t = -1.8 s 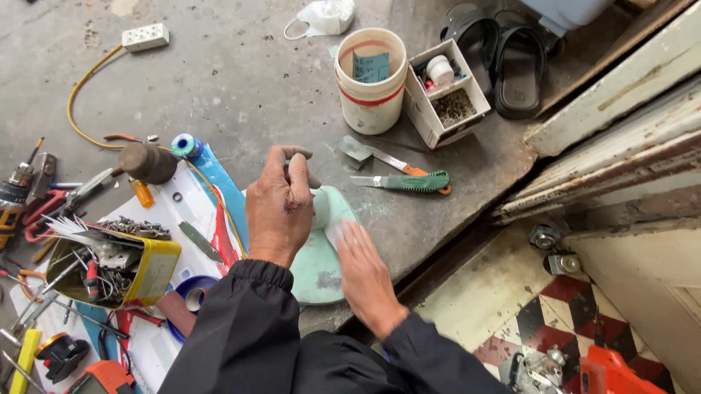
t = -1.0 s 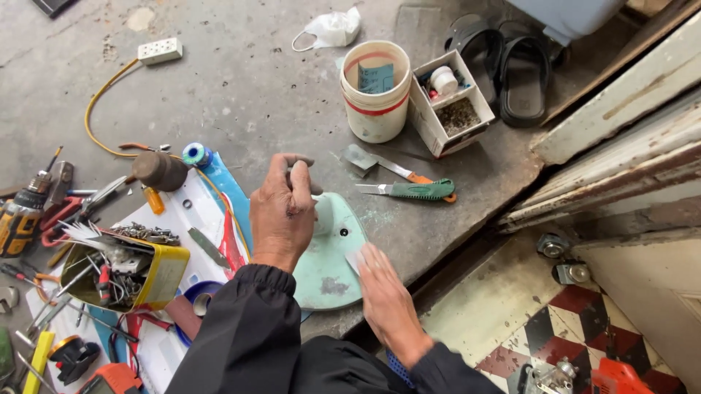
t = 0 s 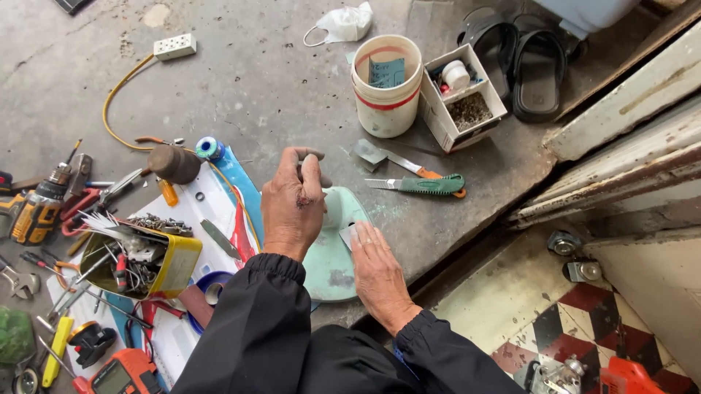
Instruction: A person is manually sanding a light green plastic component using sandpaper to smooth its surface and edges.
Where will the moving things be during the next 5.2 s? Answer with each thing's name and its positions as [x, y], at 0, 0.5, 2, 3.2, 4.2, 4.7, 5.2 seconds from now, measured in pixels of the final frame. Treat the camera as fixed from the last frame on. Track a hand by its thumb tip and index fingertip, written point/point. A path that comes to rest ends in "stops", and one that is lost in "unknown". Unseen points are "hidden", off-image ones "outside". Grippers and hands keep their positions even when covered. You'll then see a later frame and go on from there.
folded pale sandpaper piece: [350, 235] [362, 256] [369, 254] [352, 221] [369, 273] [362, 252] [355, 225]
right hand: [359, 261]/[353, 232] [367, 280]/[360, 251] [370, 278]/[366, 248] [350, 245]/[351, 216] [374, 296]/[370, 267] [362, 274]/[363, 247] [353, 248]/[357, 225]

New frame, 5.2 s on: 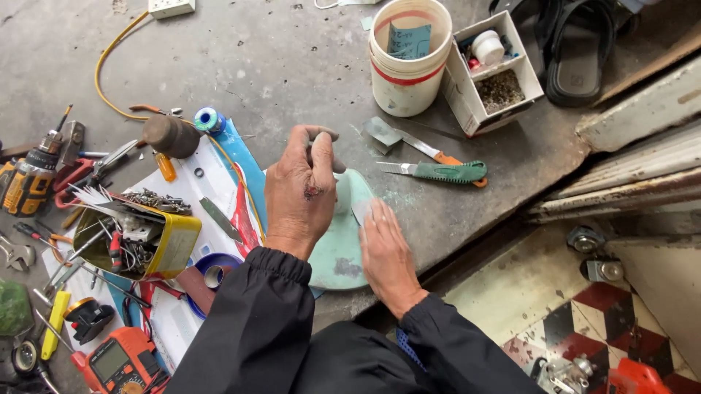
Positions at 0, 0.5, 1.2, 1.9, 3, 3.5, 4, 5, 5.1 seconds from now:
light green plastic base with upright neck: [344, 230] [343, 230] [343, 230] [345, 231] [347, 232] [351, 233] [344, 239] [332, 241] [332, 242]
folded pale sandpaper piece: [365, 211] [366, 236] [369, 215] [373, 214] [378, 243] [377, 228] [369, 248] [352, 234] [355, 231]
left hand: [321, 142]/[331, 142] [320, 143]/[330, 143] [324, 142]/[330, 142] [326, 138]/[335, 143] [329, 145]/[333, 146] [330, 148]/[333, 149] [336, 144]/[341, 144] [325, 143]/[349, 143] [326, 142]/[351, 142]
right hand: [362, 235]/[367, 211] [368, 262]/[368, 231] [365, 238]/[373, 213] [370, 231]/[375, 213] [377, 264]/[383, 238] [376, 255]/[380, 226] [371, 268]/[369, 241] [363, 252]/[344, 230] [359, 250]/[351, 225]

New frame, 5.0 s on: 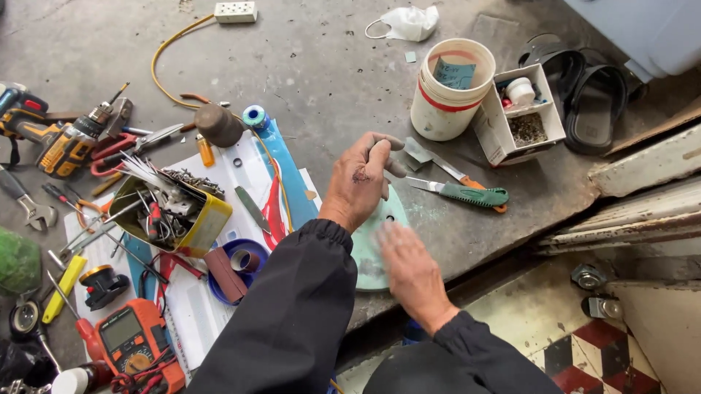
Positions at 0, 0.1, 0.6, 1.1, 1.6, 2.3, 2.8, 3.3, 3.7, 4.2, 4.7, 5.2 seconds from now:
light green plastic base with upright neck: [373, 233] [374, 234] [378, 234] [381, 231] [378, 233] [372, 232] [378, 228] [376, 224] [378, 222] [383, 224] [394, 223] [394, 220]
folded pale sandpaper piece: [380, 235] [384, 233] [391, 230] [397, 235] [420, 228] [406, 224] [402, 218] [406, 236] [406, 232] [398, 209] [396, 223] [395, 200]
left hand: [383, 145]/[400, 149] [385, 144]/[403, 149] [383, 147]/[401, 148] [385, 146]/[402, 150] [382, 143]/[398, 146] [376, 145]/[393, 149] [383, 142]/[397, 150] [376, 147]/[394, 149] [380, 142]/[398, 148] [374, 141]/[393, 145] [352, 144]/[368, 136] [355, 147]/[368, 135]
right hand: [388, 254]/[375, 230] [386, 251]/[381, 226] [395, 248]/[394, 223] [405, 250]/[394, 225] [405, 221]/[414, 217] [396, 217]/[407, 237] [391, 211]/[403, 230] [400, 228]/[406, 248] [397, 224]/[405, 244] [390, 203]/[398, 219] [388, 216]/[398, 238] [389, 195]/[396, 212]

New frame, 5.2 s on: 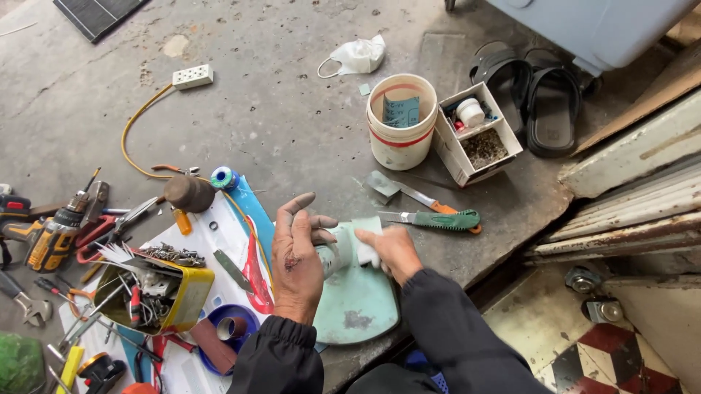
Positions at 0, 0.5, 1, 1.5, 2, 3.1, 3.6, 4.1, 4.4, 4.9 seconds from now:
light green plastic base with upright neck: [352, 281] [347, 275] [346, 271] [345, 266] [345, 258] [343, 252] [343, 257] stops
folded pale sandpaper piece: [367, 239] [368, 236] [364, 239] [369, 242] [359, 226] [369, 239] [360, 231] [375, 240] [375, 272] [357, 262]
left hand: [298, 215]/[313, 196] [302, 217]/[317, 199] [299, 217]/[316, 199] [298, 216]/[316, 199] [300, 221]/[318, 204] [296, 221]/[315, 207] [300, 220]/[319, 205] [300, 216]/[320, 203] [302, 222]/[321, 207] [301, 223]/[320, 209]
right hand: [359, 236]/[371, 250] [360, 232]/[370, 248] [356, 236]/[369, 254] [359, 239]/[367, 257] [350, 223]/[359, 240] [359, 237]/[367, 254] [352, 227]/[360, 243] [366, 236]/[369, 252] [384, 288]/[405, 290] [378, 267]/[370, 260]

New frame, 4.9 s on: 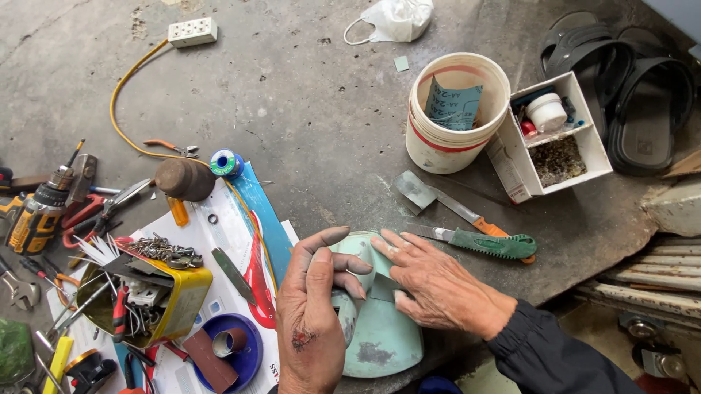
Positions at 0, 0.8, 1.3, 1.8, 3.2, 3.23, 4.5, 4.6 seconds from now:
light green plastic base with upright neck: [373, 305] [335, 309] [336, 298] [366, 312] outside outside [359, 379] [357, 378]
folded pale sandpaper piece: [383, 287] [461, 328] [619, 368] outside [447, 349] [446, 346] [379, 335] [397, 301]
left hand: [319, 256]/[345, 232] [318, 216]/[331, 197] [330, 245]/[335, 212] [339, 262]/[323, 256] [292, 296]/[339, 313] [290, 301]/[334, 317] [346, 299]/[370, 308] [344, 300]/[367, 312]
right hand: [408, 297]/[399, 285] [462, 329]/[458, 340] unknown

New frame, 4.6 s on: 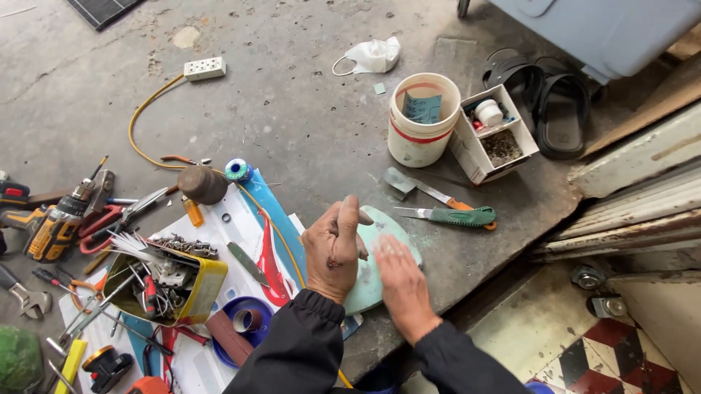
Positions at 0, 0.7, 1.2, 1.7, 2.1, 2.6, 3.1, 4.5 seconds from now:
folded pale sandpaper piece: [383, 244] [381, 234] [377, 263] [380, 244] [394, 247] [391, 235] [397, 262] [415, 246]
left hand: [357, 201]/[369, 221] [344, 198]/[360, 226] [346, 200]/[359, 222] [345, 203]/[359, 222] [343, 202]/[358, 222] [343, 203]/[358, 224] [342, 203]/[358, 223] [349, 204]/[364, 225]
right hand: [395, 365]/[382, 327] [387, 257]/[375, 232] [380, 294]/[364, 261] [381, 269]/[373, 245] [397, 274]/[388, 245] [397, 264]/[383, 236] [399, 289]/[389, 261] [417, 273]/[407, 245]

